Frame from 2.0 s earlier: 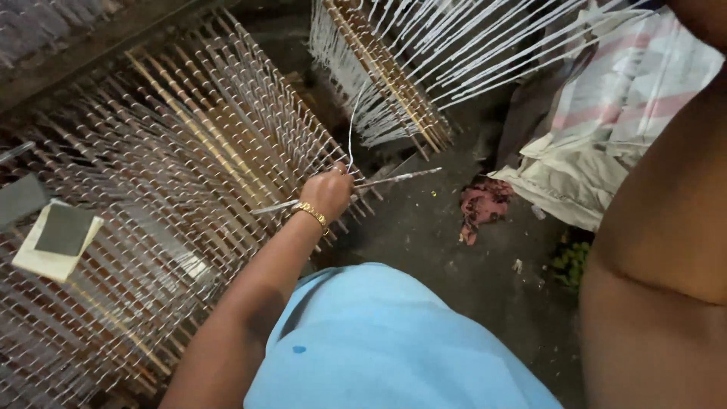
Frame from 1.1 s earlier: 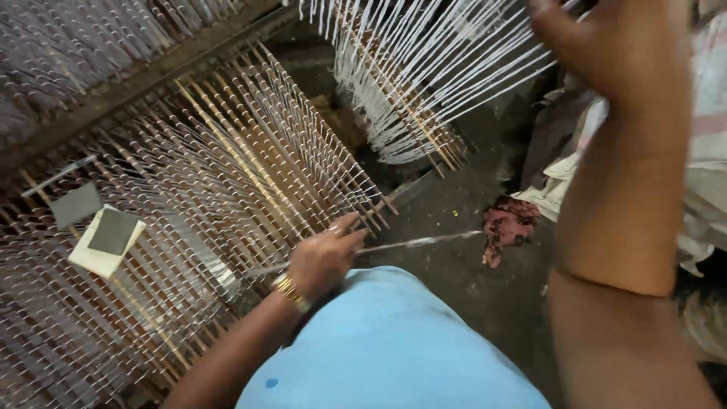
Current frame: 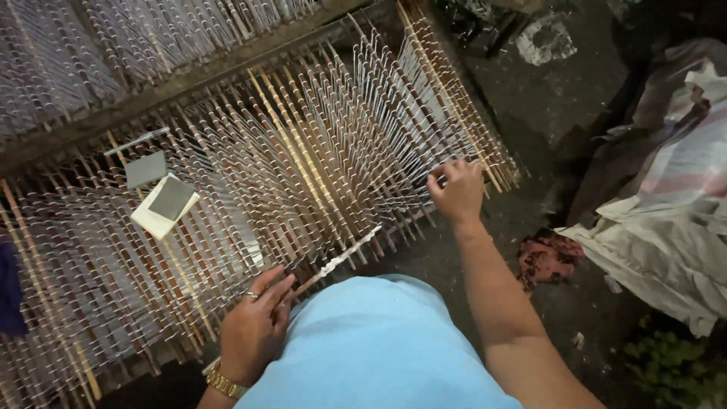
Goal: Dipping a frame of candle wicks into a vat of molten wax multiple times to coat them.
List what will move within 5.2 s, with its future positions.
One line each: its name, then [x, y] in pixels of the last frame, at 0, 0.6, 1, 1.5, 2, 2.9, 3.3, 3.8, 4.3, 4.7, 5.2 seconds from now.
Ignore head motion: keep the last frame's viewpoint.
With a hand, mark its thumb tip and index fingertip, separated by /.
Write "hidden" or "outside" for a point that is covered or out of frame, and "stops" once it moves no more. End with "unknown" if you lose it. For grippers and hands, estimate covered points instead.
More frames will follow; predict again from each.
wax-coated wooden stick: [300, 290] [298, 287] [299, 284] [303, 283] [312, 284] [309, 285] [308, 288] [308, 291] [273, 297] [196, 296] [214, 288]
bunch of rods with wax-coated wicks: [403, 108] [390, 113] [388, 115] [391, 113] [378, 134] stops
three wooden rods with white wicks: [454, 97] [454, 97] [454, 97] [454, 97] [462, 107] [438, 82] [433, 92] [436, 93] [451, 87] [533, 37] outside
left hand: [290, 296]/[294, 279] [288, 296]/[291, 279] [278, 303]/[288, 279] [279, 307]/[294, 277] [296, 300]/[304, 274] [294, 299]/[298, 279] [293, 305]/[302, 281] [297, 307]/[303, 282] [259, 310]/[267, 289] [182, 311]/[199, 299] [221, 322]/[240, 314]
right hand: [431, 176]/[435, 174] [419, 181]/[422, 181] [410, 183]/[413, 180] [415, 182]/[416, 176] [488, 171]/[490, 167] [454, 157]/[463, 152] [450, 160]/[454, 159] [453, 160]/[456, 159] [477, 150]/[489, 142] [583, 136]/[594, 135] outside

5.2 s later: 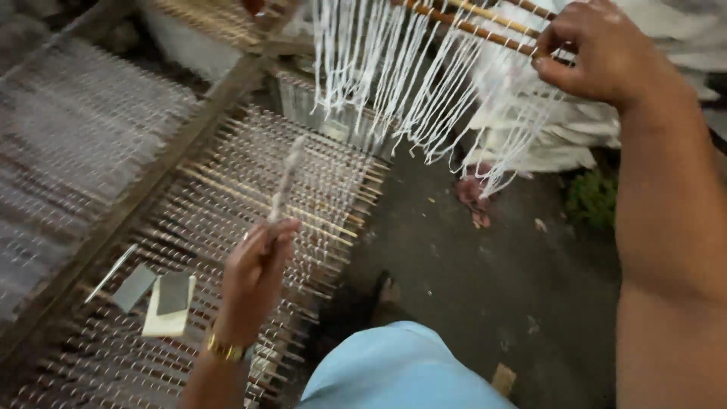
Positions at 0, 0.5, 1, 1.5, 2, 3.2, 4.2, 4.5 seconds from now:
wax-coated wooden stick: [273, 222] [477, 236] [401, 349] outside outside outside [427, 334] [422, 340]
three wooden rods with white wicks: [477, 17] [467, 174] [484, 343] outside outside outside outside outside
left hand: [291, 244]/[299, 229] [467, 246]/[494, 216] [396, 390]/[424, 359] outside outside outside [393, 361]/[410, 329] [394, 356]/[413, 329]
right hand: [542, 68]/[545, 58] [591, 260]/[594, 258] outside outside outside outside outside outside

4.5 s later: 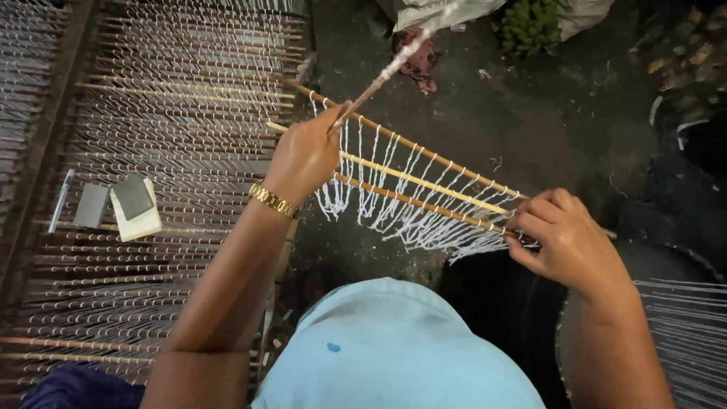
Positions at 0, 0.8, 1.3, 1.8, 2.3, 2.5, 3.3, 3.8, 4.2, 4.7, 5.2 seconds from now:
wax-coated wooden stick: [352, 109] [405, 108] [433, 132] [424, 123] [467, 156] [463, 137] [452, 144] [431, 120] [467, 180] [484, 194] [376, 100]
three wooden rods with white wicks: [403, 176] [413, 176] [421, 179] [427, 180] [436, 183] [441, 175] [450, 166] [456, 165] [457, 162] [464, 158] [478, 165]
left hand: [331, 130]/[343, 107] [359, 140]/[379, 114] [393, 152]/[412, 130] [391, 141]/[407, 121] [428, 168]/[452, 147] [420, 157]/[447, 142] [413, 161]/[434, 145] [401, 147]/[418, 132] [422, 187]/[450, 179] [435, 201]/[463, 175] [369, 126]/[385, 111]
right hand: [510, 237]/[512, 231] [515, 241]/[519, 239] [521, 244]/[524, 245] [523, 250]/[527, 248] [528, 256]/[531, 256] [529, 255]/[534, 254] [539, 252]/[545, 251] [545, 256]/[552, 253] [548, 259]/[554, 256] [553, 258]/[559, 253] [567, 262]/[571, 257]

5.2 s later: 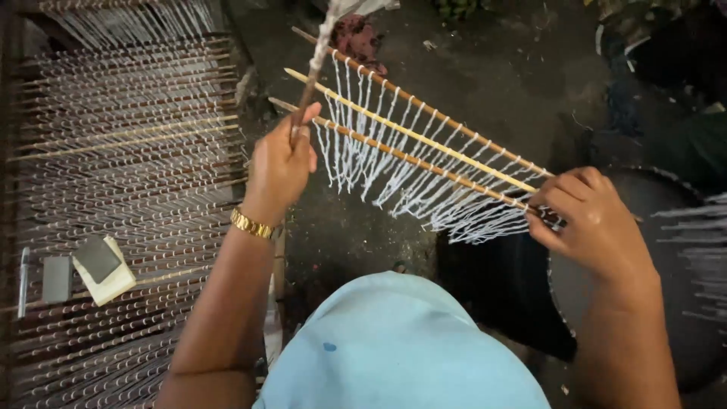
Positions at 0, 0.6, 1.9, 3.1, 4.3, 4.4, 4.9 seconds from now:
wax-coated wooden stick: [304, 102] [340, 109] [274, 84] [297, 108] [332, 286] [330, 302] [427, 338]
three wooden rods with white wicks: [426, 140] [427, 145] [439, 141] [483, 137] [707, 230] outside outside
left hand: [304, 130]/[318, 111] [317, 138]/[329, 107] [299, 67]/[316, 85] [302, 63]/[317, 69] [359, 284]/[363, 278] [356, 303]/[359, 297] [444, 340]/[446, 334]
right hand: [533, 213]/[534, 207] [537, 216]/[539, 210] [543, 220]/[550, 221] [571, 226]/[579, 223] outside outside outside

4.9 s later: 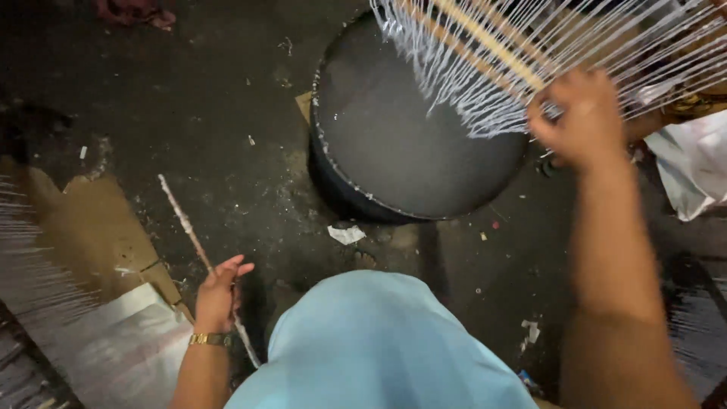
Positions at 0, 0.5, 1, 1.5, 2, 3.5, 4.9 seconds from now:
wax-coated wooden stick: [211, 273] [260, 307] [259, 332] [270, 327] [264, 332] [310, 130] [253, 306]
three wooden rods with white wicks: [477, 34] [373, 149] [369, 157] [420, 85] [464, 72] [418, 87] [420, 96]
left hand: [231, 266]/[242, 258] [274, 304]/[279, 302] [272, 337]/[272, 347] [279, 325]/[282, 335] [278, 336]/[275, 333] [315, 130]/[313, 117] [255, 305]/[255, 315]
right hand: [533, 110]/[537, 108] [423, 214]/[429, 210] [425, 220]/[427, 219] [491, 154]/[492, 155] [519, 135]/[521, 134] [480, 160]/[491, 155] [467, 167]/[473, 163]

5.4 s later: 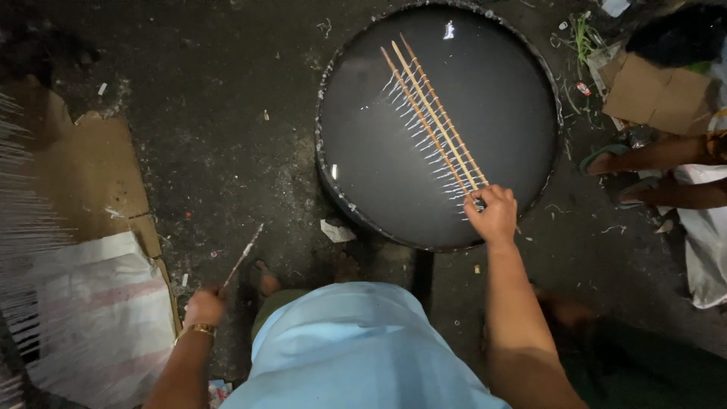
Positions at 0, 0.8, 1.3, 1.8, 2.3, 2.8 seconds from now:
wax-coated wooden stick: [220, 291] [221, 289] [239, 248] [321, 203] [427, 170] [418, 179]
three wooden rods with white wicks: [437, 117] [440, 126] [438, 125] [481, 100] [558, 45] [618, 48]
left hand: [222, 289]/[223, 296] [220, 292]/[222, 291] [230, 260]/[237, 252] [304, 212]/[317, 204] [408, 178]/[425, 161] [403, 185]/[415, 176]
right hand: [465, 203]/[473, 200] [467, 200]/[470, 199] [460, 199]/[464, 197] [533, 193]/[533, 188] [619, 183]/[624, 172] [672, 178]/[683, 170]

